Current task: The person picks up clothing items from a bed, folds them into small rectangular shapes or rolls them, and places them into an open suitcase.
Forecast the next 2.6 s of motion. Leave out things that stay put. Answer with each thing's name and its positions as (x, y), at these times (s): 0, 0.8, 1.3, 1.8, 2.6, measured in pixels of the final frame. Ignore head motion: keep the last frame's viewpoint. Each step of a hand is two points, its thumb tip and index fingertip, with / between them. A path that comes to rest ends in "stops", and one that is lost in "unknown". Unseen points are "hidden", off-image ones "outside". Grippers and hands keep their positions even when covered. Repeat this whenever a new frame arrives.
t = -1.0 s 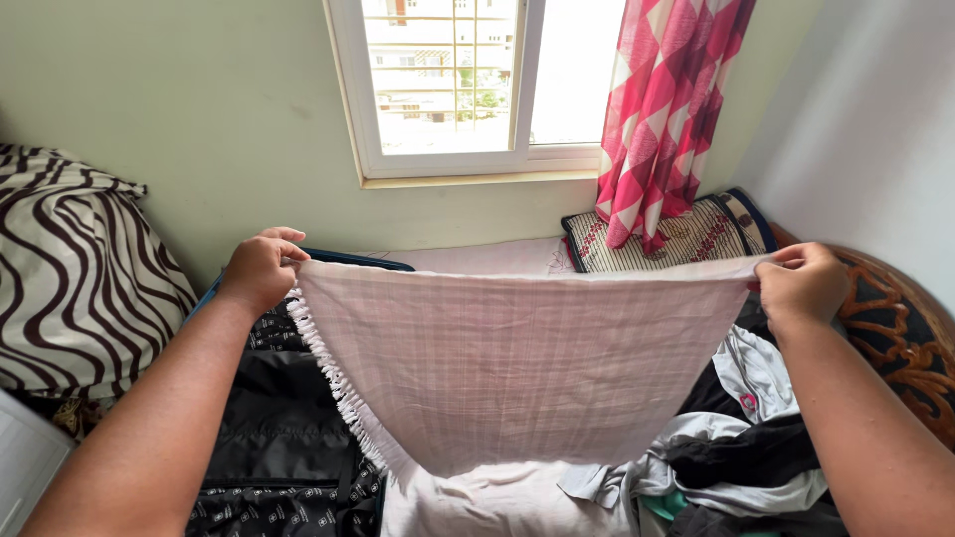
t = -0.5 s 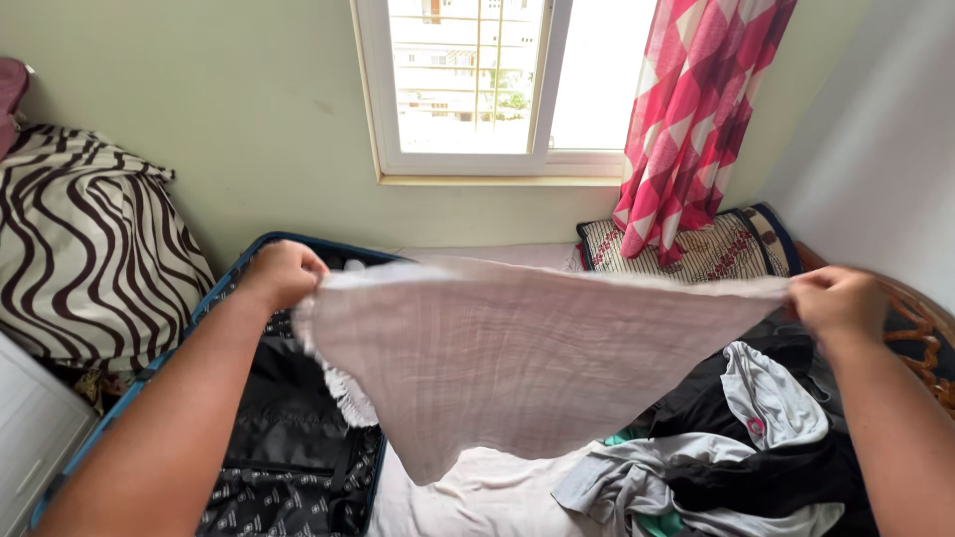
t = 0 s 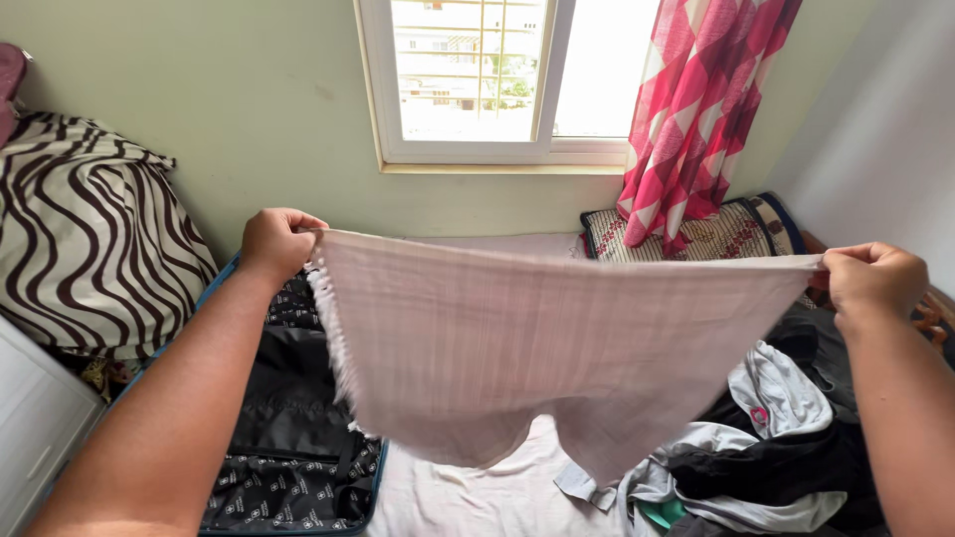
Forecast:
pale pink fringed towel: (545, 346) (525, 388) (579, 355) (561, 354) (529, 354)
left hand: (315, 236)/(324, 230) (459, 174)/(467, 167) (567, 248)/(567, 224) (566, 259)/(574, 236) (512, 253)/(513, 247)
right hand: (828, 259)/(828, 259) (693, 199)/(687, 184) (578, 243)/(575, 230) (571, 251)/(583, 248) (603, 381)/(606, 380)

